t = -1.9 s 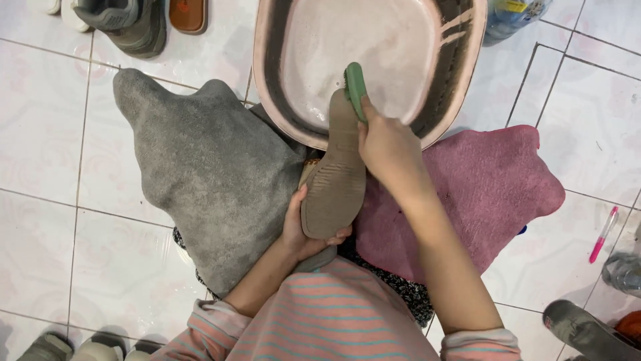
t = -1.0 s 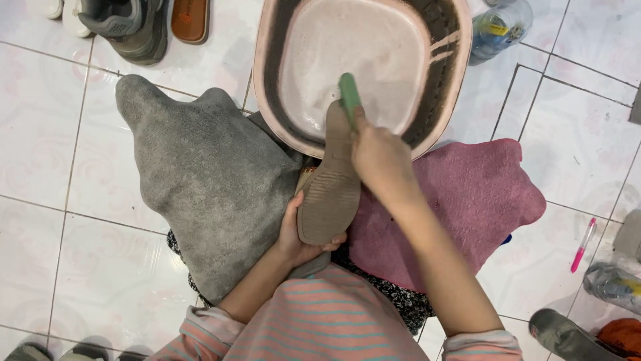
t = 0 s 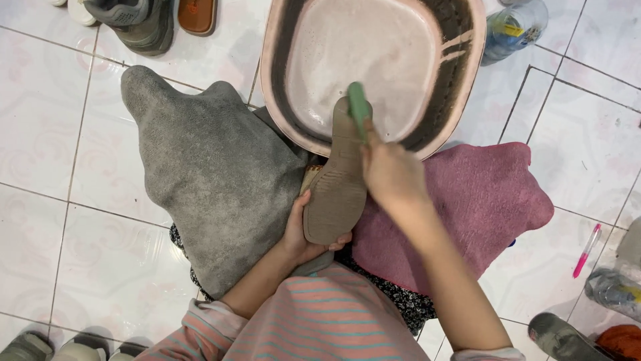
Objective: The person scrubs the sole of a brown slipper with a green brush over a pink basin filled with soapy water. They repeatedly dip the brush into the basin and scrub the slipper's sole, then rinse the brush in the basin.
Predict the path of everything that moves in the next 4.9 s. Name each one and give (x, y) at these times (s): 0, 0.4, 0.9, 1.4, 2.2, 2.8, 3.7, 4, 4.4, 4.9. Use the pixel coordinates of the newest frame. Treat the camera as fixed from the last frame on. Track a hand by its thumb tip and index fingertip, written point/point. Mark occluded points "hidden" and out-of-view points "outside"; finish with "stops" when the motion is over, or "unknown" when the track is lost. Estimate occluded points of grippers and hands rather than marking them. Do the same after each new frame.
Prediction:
green scrub brush: (364, 125) (379, 128) (356, 154) (372, 145) (352, 182) (376, 173) (369, 187) (365, 181) (367, 181) (381, 185)
right hand: (355, 155)/(355, 132) (366, 163)/(367, 141) (364, 175)/(363, 150) (365, 178)/(368, 150) (363, 204)/(359, 173) (383, 206)/(374, 182) (381, 208)/(369, 188) (379, 203)/(367, 182) (384, 203)/(375, 185) (387, 206)/(376, 186)

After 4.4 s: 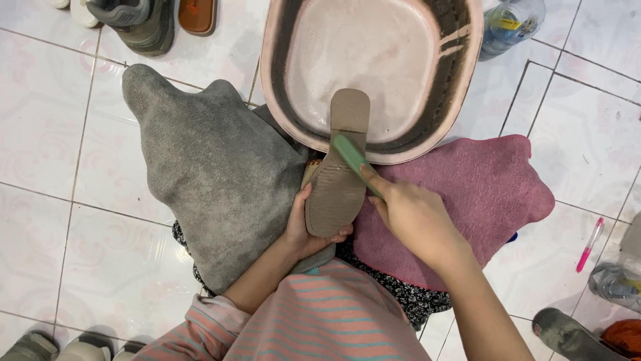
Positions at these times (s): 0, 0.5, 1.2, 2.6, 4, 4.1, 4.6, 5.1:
green scrub brush: (366, 174) (379, 178) (369, 182) (382, 169) (407, 144) (419, 137) (414, 90) (390, 91)
right hand: (383, 196)/(374, 179) (386, 199)/(374, 179) (377, 201)/(365, 178) (390, 198)/(382, 177) (404, 172)/(415, 144) (417, 169)/(427, 138) (408, 120)/(420, 98) (396, 116)/(404, 101)

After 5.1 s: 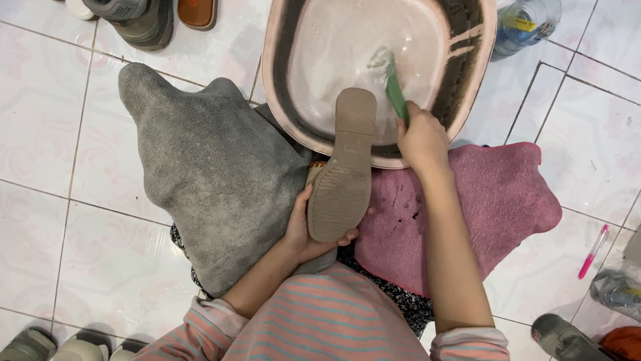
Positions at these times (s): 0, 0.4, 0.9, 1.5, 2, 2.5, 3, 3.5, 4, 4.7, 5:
green scrub brush: (397, 96) (437, 111) (460, 137) (418, 143) (415, 169) (404, 172) (399, 176) (395, 178) (419, 172) (420, 160) (451, 115)
right hand: (402, 122)/(410, 106) (449, 148)/(455, 121) (477, 163)/(475, 140) (434, 157)/(444, 158) (423, 189)/(435, 177) (414, 191)/(430, 180) (413, 194)/(432, 179) (414, 195)/(435, 190) (419, 195)/(436, 188) (432, 176)/(442, 168) (453, 142)/(470, 131)

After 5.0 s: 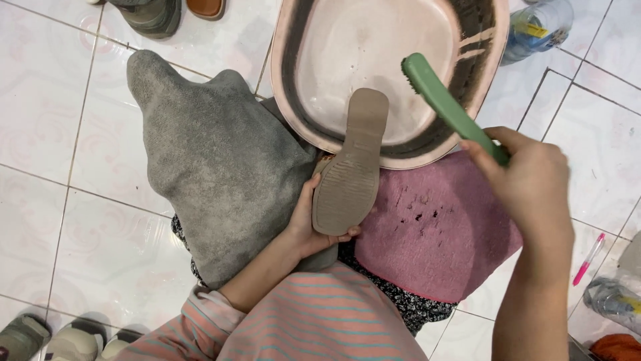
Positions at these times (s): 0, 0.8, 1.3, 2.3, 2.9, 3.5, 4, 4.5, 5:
green scrub brush: (461, 118) (395, 143) (422, 148) (398, 131) (407, 131) (412, 117) (413, 116) (446, 151) (406, 167)
left hand: (322, 171)/(359, 187) (321, 172)/(358, 190) (321, 174)/(359, 191) (323, 174)/(358, 187) (325, 175)/(359, 188) (328, 174)/(363, 186) (327, 176)/(364, 186) (344, 201)/(351, 203) (353, 198)/(353, 208)
right hand: (462, 146)/(479, 135) (411, 169)/(414, 148) (420, 172)/(427, 155) (412, 152)/(414, 137) (416, 150)/(419, 137) (423, 139)/(425, 125) (417, 136)/(420, 124) (454, 186)/(467, 155) (437, 189)/(433, 154)

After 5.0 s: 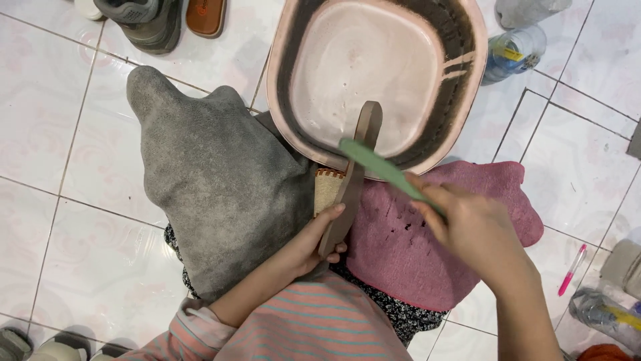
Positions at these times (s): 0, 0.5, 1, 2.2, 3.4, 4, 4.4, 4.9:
green scrub brush: (396, 176) (442, 140) (423, 175) (433, 150) (431, 146) (454, 164) (428, 157) (412, 157)
left hand: (345, 207)/(344, 217) (352, 213)/(348, 210) (350, 212)/(346, 211) (345, 210)/(348, 224) (321, 191)/(353, 205) (316, 188)/(351, 202) stops
right hand: (424, 197)/(421, 164) (451, 189)/(440, 159) (453, 198)/(441, 163) (446, 191)/(437, 165) (451, 188)/(448, 166) (489, 192)/(481, 176) (508, 149)/(473, 161) (499, 139)/(466, 165)

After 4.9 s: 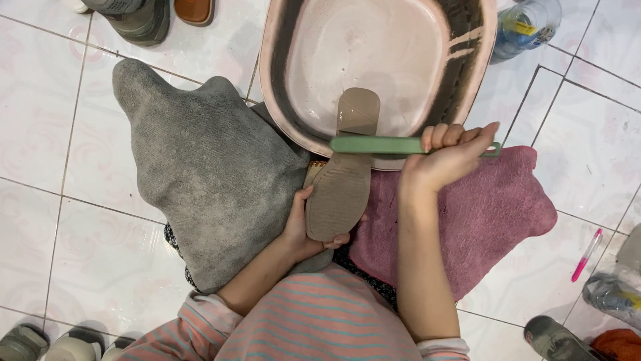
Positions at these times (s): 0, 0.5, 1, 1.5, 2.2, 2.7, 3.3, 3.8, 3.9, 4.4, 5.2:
green scrub brush: (414, 146) (444, 150) (444, 147) (439, 146) (453, 164) (461, 169) (455, 157) (422, 147) (429, 142) (427, 133) (433, 135)
left hand: (317, 180)/(355, 192) (316, 186)/(359, 199) (315, 187)/(358, 201) (320, 184)/(357, 203) (321, 189)/(361, 203) (323, 190)/(362, 203) (323, 180)/(359, 199) (321, 188)/(364, 204) (321, 189)/(362, 204) (322, 187)/(363, 202) (328, 182)/(360, 198)
right hand: (506, 125)/(471, 154) (522, 134)/(492, 160) (518, 130)/(490, 155) (518, 121)/(490, 149) (531, 142)/(504, 167) (546, 143)/(516, 170) (526, 128)/(501, 160) (503, 105)/(483, 137) (499, 97)/(480, 132) (495, 89)/(480, 117) (499, 84)/(480, 122)

